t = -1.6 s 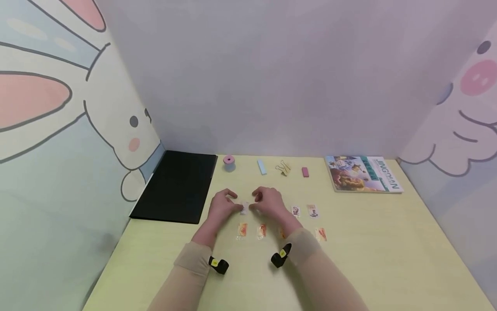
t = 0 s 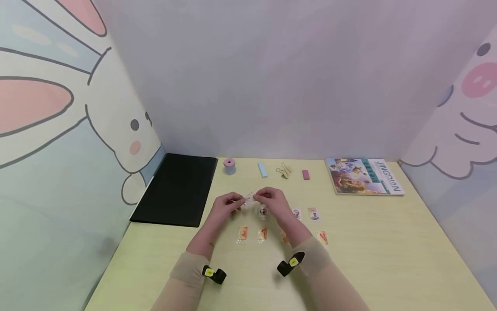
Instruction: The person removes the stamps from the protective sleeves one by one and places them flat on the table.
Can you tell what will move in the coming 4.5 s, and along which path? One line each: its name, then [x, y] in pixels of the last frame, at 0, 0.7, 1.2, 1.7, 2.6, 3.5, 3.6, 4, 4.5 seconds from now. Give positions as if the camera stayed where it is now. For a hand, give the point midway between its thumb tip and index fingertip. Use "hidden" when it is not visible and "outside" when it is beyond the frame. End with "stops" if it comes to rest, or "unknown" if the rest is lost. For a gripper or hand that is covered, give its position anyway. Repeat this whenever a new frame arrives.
pale lilac postage stamp: [248, 202] [254, 204] [255, 204] [254, 206] [254, 205] [250, 191] [249, 193] stops
clear plastic stamp sleeve: [248, 203] [253, 205] [254, 205] [253, 207] [251, 207] [241, 207] [240, 207] [239, 209] hidden
left hand: [244, 201] [248, 202] [248, 203] [249, 206] [248, 207] [237, 215] stops

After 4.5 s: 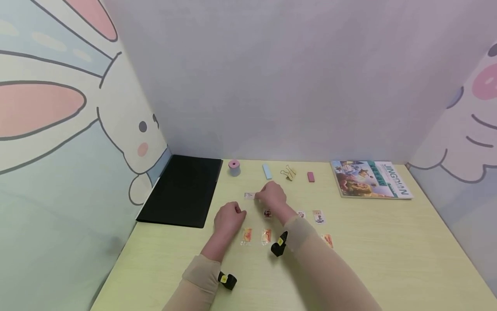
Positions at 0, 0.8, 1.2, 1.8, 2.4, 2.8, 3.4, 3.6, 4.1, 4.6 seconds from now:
left hand: [241, 216] [263, 209] [265, 211] [266, 213] [265, 209] [265, 204] stops
right hand: [259, 199] [268, 208] [267, 212] [268, 215] [266, 210] [269, 202] stops

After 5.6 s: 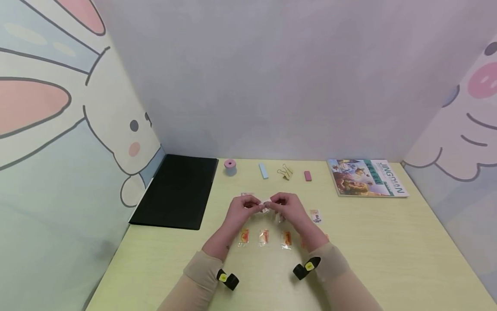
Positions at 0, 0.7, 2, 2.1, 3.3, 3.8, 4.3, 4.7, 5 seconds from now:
white stamp with dark purple figure: [266, 206] [268, 196] hidden hidden [266, 197] stops
white stamp with purple picture: hidden [283, 216] [283, 216] [283, 216] [282, 216] [281, 208] stops
clear plastic stamp sleeve: hidden [283, 216] [283, 216] [283, 216] [282, 216] [280, 209] [277, 207] stops
left hand: [262, 207] [260, 214] [276, 211] [279, 213] [281, 216] [279, 207] stops
right hand: [269, 205] [272, 199] [281, 208] [282, 212] [284, 214] [284, 202] [284, 203] [283, 207] [284, 208]

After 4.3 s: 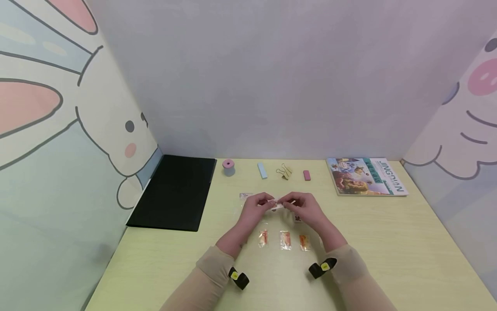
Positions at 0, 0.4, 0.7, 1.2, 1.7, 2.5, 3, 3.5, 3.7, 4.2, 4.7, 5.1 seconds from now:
clear plastic stamp sleeve: [276, 207] [274, 208] [275, 208] [277, 210] [279, 217] stops
left hand: [276, 203] [277, 205] [277, 206] [275, 210] [276, 220] [275, 223] [274, 223] [277, 220] [284, 218] [298, 218] stops
right hand: [283, 204] [282, 208] [283, 209] [287, 202] [292, 199] [289, 205] [289, 206] [290, 203] [293, 204] [298, 214] [300, 217] [299, 219]

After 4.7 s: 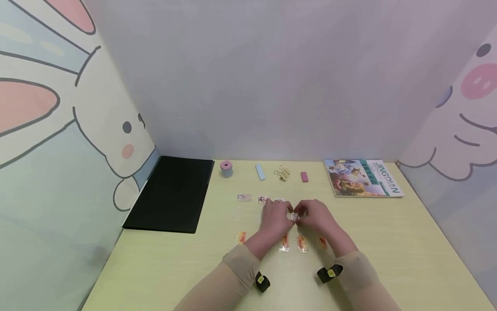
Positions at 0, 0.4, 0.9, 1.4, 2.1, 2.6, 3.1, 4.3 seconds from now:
white stamp with purple picture: [294, 217] [295, 217] [293, 207] [293, 206] [291, 206] [292, 207] [289, 207] [297, 205]
clear plastic stamp sleeve: [294, 217] [295, 218] [293, 207] [292, 208] [289, 208] [291, 208] [287, 208] [292, 212]
left hand: [294, 219] [294, 221] [293, 208] [291, 204] [291, 205] [291, 207] [290, 206] [289, 211]
right hand: [298, 218] [297, 220] [296, 210] [298, 202] [296, 205] [298, 204] [296, 208] [301, 204]

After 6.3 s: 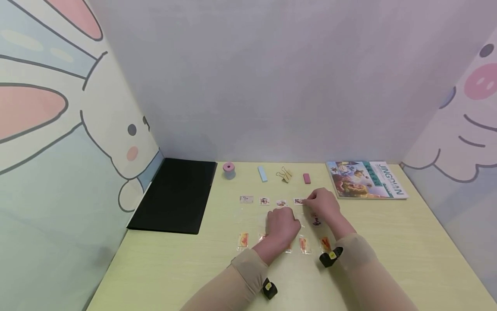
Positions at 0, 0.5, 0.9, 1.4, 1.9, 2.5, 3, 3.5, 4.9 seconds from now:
left hand: [294, 226] [309, 221] [315, 222] [315, 223] [313, 221] [313, 223] [316, 213] stops
right hand: [308, 204] [317, 212] [316, 219] [316, 220] [316, 220] [316, 219] [320, 209] [323, 210] [320, 213]

